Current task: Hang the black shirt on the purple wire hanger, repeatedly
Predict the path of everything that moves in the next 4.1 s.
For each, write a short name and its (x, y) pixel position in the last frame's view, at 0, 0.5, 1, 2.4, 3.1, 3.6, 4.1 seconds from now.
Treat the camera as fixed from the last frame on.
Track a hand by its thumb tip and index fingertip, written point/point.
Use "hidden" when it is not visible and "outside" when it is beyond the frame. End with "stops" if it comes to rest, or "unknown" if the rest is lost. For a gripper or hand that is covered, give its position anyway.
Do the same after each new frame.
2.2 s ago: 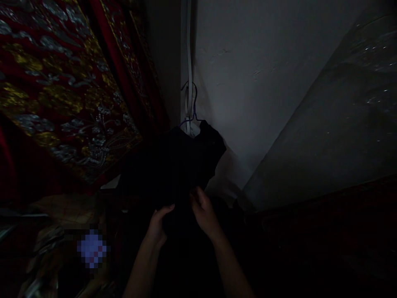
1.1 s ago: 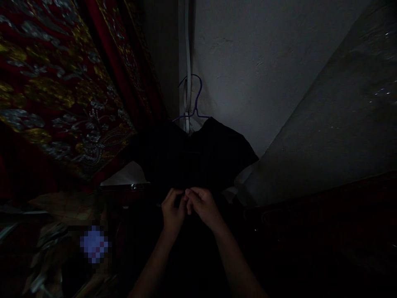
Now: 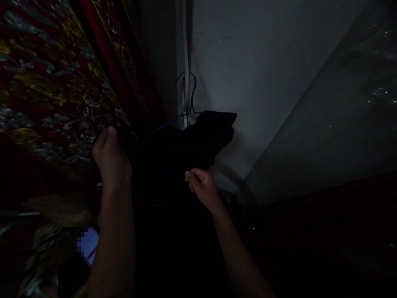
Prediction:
black shirt: (174, 203) (181, 227) (187, 237) (181, 218) (200, 207) (194, 202) (228, 204)
purple wire hanger: (189, 118) (189, 118) (189, 118) (189, 118) (190, 123) (192, 120) (224, 102)
left hand: (117, 132)/(120, 134) (142, 174)/(145, 176) (178, 185)/(182, 178) (166, 140)/(170, 134) (162, 127)/(165, 122) (150, 134)/(151, 136) (164, 119)/(169, 118)
right hand: (184, 171)/(185, 181) (192, 180)/(192, 188) (184, 185)/(177, 186) (213, 159)/(209, 164) unknown

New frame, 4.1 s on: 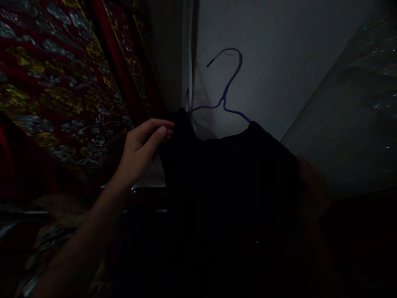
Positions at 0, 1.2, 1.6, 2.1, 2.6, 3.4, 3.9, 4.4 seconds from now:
black shirt: (226, 211) (182, 197) (187, 207) (184, 208) (183, 207) (181, 206) (180, 208) (178, 223)
purple wire hanger: (223, 114) (182, 106) (185, 127) stops
left hand: (168, 127)/(173, 126) (158, 168)/(162, 155) (182, 191)/(182, 190) (184, 204)/(175, 188) (184, 202)/(183, 200) (185, 142)/(188, 141) (164, 135)/(164, 135) (138, 181)/(139, 185)
right hand: (291, 165)/(263, 161) (248, 117)/(240, 121) (244, 150)/(244, 148) (183, 198)/(188, 207) (189, 153)/(189, 163) (188, 140)/(189, 150) (187, 158)/(188, 166) (190, 188)/(190, 199)

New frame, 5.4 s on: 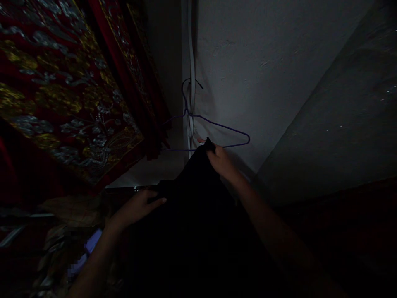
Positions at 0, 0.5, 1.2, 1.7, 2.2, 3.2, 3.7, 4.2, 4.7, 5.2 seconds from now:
black shirt: (189, 223) (187, 219) (195, 211) (202, 208) (194, 202) (198, 246) (199, 192) (196, 202) (192, 211) (190, 208)
purple wire hanger: (189, 127) (189, 127) (189, 127) (188, 121) (187, 121) (193, 174) (220, 114) (199, 124) stops
left hand: (166, 201)/(159, 209) (153, 167)/(150, 161) (152, 131)/(156, 131) (156, 130)/(159, 128) (156, 133)/(158, 135) (215, 172)/(223, 187) (152, 172)/(168, 172) (177, 201)/(176, 198) (180, 208)/(184, 208) (184, 210)/(181, 200)
right hand: (206, 146)/(200, 150) (211, 145)/(215, 152) (239, 136)/(236, 136) unknown

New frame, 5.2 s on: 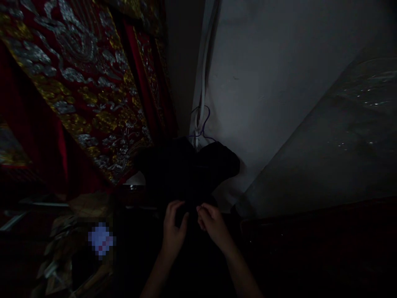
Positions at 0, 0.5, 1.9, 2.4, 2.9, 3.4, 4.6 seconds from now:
black shirt: (189, 211) (194, 224) (184, 217) (185, 216) (187, 235) (197, 239) (188, 230)
left hand: (184, 213)/(182, 203) (193, 216)/(193, 222) (143, 153)/(141, 156) (140, 157)/(144, 159) (157, 182)/(160, 182) (197, 203)/(199, 195) (160, 201)/(162, 196)
right hand: (195, 206)/(199, 217) (194, 211)/(192, 222) (195, 193)/(193, 204) (194, 196)/(194, 208) (190, 200)/(190, 211) (196, 205)/(188, 197) (205, 165)/(201, 168)

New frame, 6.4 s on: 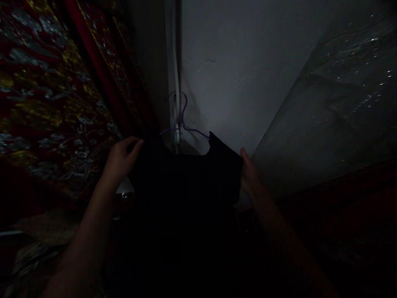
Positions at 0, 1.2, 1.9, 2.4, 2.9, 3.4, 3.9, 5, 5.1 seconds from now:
black shirt: (183, 215) (160, 226) (174, 204) (179, 210) (177, 209) (177, 210) (173, 212) (178, 207) (178, 209)
purple wire hanger: (182, 135) (131, 169) (170, 121) (173, 134) stops
left hand: (144, 142)/(146, 141) (128, 176)/(119, 187) (151, 171)/(156, 165) (174, 194)/(178, 193) (183, 200)/(181, 187) (181, 200)/(170, 192) (183, 206)/(178, 204) (181, 195)/(177, 184) (175, 179)/(172, 165)

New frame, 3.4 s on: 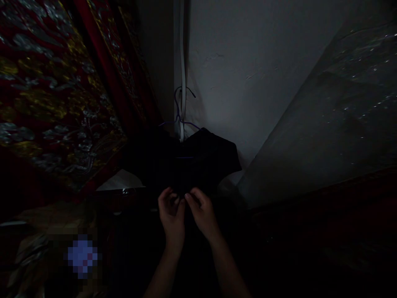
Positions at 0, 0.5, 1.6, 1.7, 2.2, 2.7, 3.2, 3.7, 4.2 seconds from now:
black shirt: (180, 207) (176, 209) (181, 205) (182, 206) (180, 213) (168, 209) (180, 226) (184, 246) (183, 229)
left hand: (184, 197)/(173, 189) (186, 204)/(181, 201) (183, 192)/(180, 181) (178, 176)/(176, 162) (180, 150)/(184, 149) unknown
right hand: (187, 193)/(188, 199) (185, 199)/(187, 205) (181, 143)/(179, 151) (182, 147)/(181, 156) (185, 150)/(186, 158) (181, 188)/(183, 196) (193, 187)/(192, 192) (183, 194)/(181, 197) (184, 163)/(183, 165)

